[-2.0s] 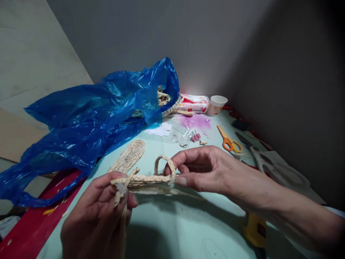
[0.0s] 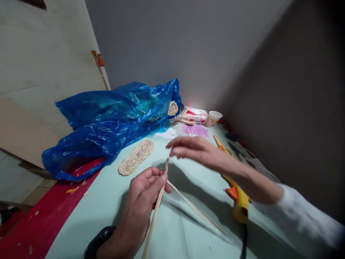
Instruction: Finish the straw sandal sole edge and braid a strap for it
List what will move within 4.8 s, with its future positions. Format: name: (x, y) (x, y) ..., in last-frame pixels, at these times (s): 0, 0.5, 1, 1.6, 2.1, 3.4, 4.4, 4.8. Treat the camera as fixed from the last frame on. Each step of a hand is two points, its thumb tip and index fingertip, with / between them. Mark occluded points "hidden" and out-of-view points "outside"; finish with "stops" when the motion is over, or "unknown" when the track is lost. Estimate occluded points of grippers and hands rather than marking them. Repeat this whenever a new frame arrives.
partly braided bunch of straw strips: (164, 180) (200, 194) (193, 183) (197, 177) (198, 181) (184, 184) (195, 195) (201, 198)
left hand: (168, 172)/(167, 180) (206, 192)/(202, 196) (195, 181)/(187, 177) (192, 190)/(195, 198) (188, 182)/(190, 181) (188, 181)/(190, 188) (203, 193)/(200, 191) (204, 194)/(198, 191)
right hand: (171, 149)/(166, 149) (205, 170)/(205, 181) (193, 183)/(193, 193) (198, 176)/(195, 186) (196, 177)/(199, 187) (198, 193)/(196, 198) (201, 173)/(203, 184) (205, 172)/(203, 182)

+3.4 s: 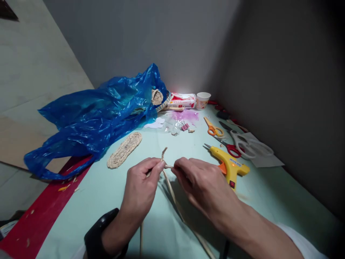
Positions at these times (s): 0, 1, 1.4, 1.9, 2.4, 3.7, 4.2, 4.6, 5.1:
partly braided bunch of straw strips: (163, 166) (174, 175) (176, 176) (177, 178) (167, 170) (168, 168) (160, 177) (163, 180) (162, 179)
left hand: (167, 163)/(171, 169) (180, 171)/(180, 171) (179, 171)/(175, 170) (181, 175)/(182, 185) (168, 165)/(163, 160) (166, 160)/(168, 160) (154, 156)/(156, 157) (157, 155)/(158, 159) (153, 154)/(155, 158)
right hand: (177, 172)/(177, 178) (178, 152)/(182, 163) (178, 150)/(180, 160) (178, 150)/(182, 164) (165, 174)/(166, 175) (169, 163)/(172, 180) (159, 175)/(167, 193) (159, 178)/(169, 196) (159, 177)/(171, 194)

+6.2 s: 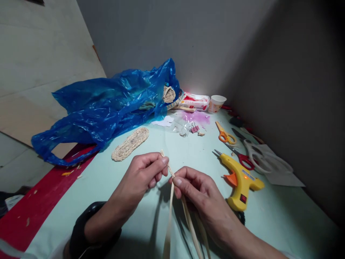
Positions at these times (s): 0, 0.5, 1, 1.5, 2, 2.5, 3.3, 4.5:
partly braided bunch of straw strips: (174, 178) (172, 179) (178, 170) (170, 172) (173, 177) (183, 177) (174, 172) (183, 167)
left hand: (169, 156)/(165, 176) (170, 160)/(166, 173) (182, 169)/(180, 174) (170, 161)/(166, 176) (177, 170)/(175, 180) (187, 176)/(186, 185) (174, 166)/(173, 162) (176, 187)/(183, 191)
right hand: (171, 174)/(176, 191) (169, 178)/(178, 197) (177, 169)/(174, 179) (182, 182)/(177, 188) (179, 163)/(181, 169) (197, 149)/(193, 157) (175, 171)/(177, 176) (186, 164)/(189, 169)

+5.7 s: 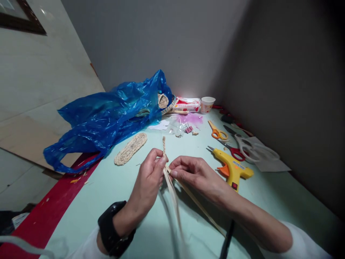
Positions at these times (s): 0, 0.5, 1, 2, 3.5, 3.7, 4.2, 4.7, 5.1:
partly braided bunch of straw strips: (166, 168) (166, 167) (172, 172) (170, 168) (179, 158) (175, 163) (166, 162) stops
left hand: (168, 155)/(166, 163) (168, 157)/(164, 163) (181, 164)/(177, 169) (172, 162)/(170, 159) (169, 160)/(170, 160) (178, 160)/(181, 164) (168, 158)/(170, 164) (170, 157)/(171, 163) (170, 158)/(170, 166)
right hand: (170, 171)/(171, 175) (172, 183)/(170, 195) (175, 161)/(176, 160) (170, 168)/(172, 170) (179, 155)/(180, 166) (174, 161)/(173, 168) (177, 169)/(176, 171) (170, 186)/(166, 190) (171, 167)/(171, 172)

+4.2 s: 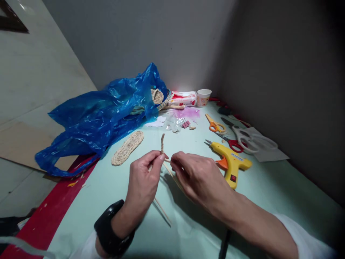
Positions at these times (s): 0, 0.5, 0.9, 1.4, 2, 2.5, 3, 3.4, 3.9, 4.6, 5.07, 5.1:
partly braided bunch of straw strips: (163, 160) (162, 161) (163, 162) (178, 171) (171, 168) (170, 166) (170, 166) (168, 165) (169, 167) (171, 162) (177, 157) (178, 156)
left hand: (164, 155)/(167, 161) (166, 154)/(168, 160) (166, 155)/(168, 163) (181, 168)/(182, 175) (173, 167)/(173, 175) (172, 167)/(175, 178) (173, 163)/(173, 174) (171, 160)/(166, 160) (171, 161)/(165, 162) (166, 164)/(167, 163) (173, 175)/(180, 173) (174, 176)/(181, 174)
right hand: (175, 166)/(174, 168) (167, 184)/(165, 188) (168, 164)/(169, 169) (187, 138)/(186, 150) (189, 137)/(186, 150) (173, 160)/(175, 167) (181, 147)/(183, 157) (166, 170)/(169, 165) (169, 175)/(172, 178) (170, 158)/(174, 164) (174, 151)/(179, 157) (174, 150)/(179, 157)

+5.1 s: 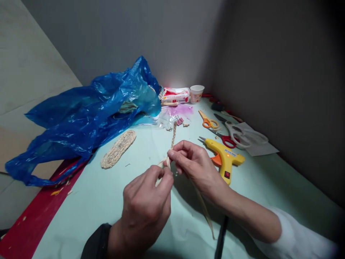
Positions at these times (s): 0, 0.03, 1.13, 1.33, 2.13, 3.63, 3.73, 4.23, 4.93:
partly braided bunch of straw strips: (170, 156) (170, 156) (150, 182) (150, 181) (157, 180) (165, 169) (168, 166) (168, 163) (166, 171)
left hand: (166, 176)/(173, 173) (167, 177)/(174, 174) (146, 150)/(154, 169) (147, 150)/(153, 166) (148, 153)/(148, 170) (167, 169)/(171, 188) (167, 167)/(173, 184) (164, 166)/(171, 181) (172, 164)/(168, 167)
right hand: (166, 150)/(172, 157) (166, 150)/(172, 156) (152, 182)/(152, 191) (151, 183)/(150, 191) (158, 181)/(163, 190) (176, 180)/(166, 170) (178, 171)/(169, 163) (179, 164)/(171, 159) (164, 164)/(164, 164)

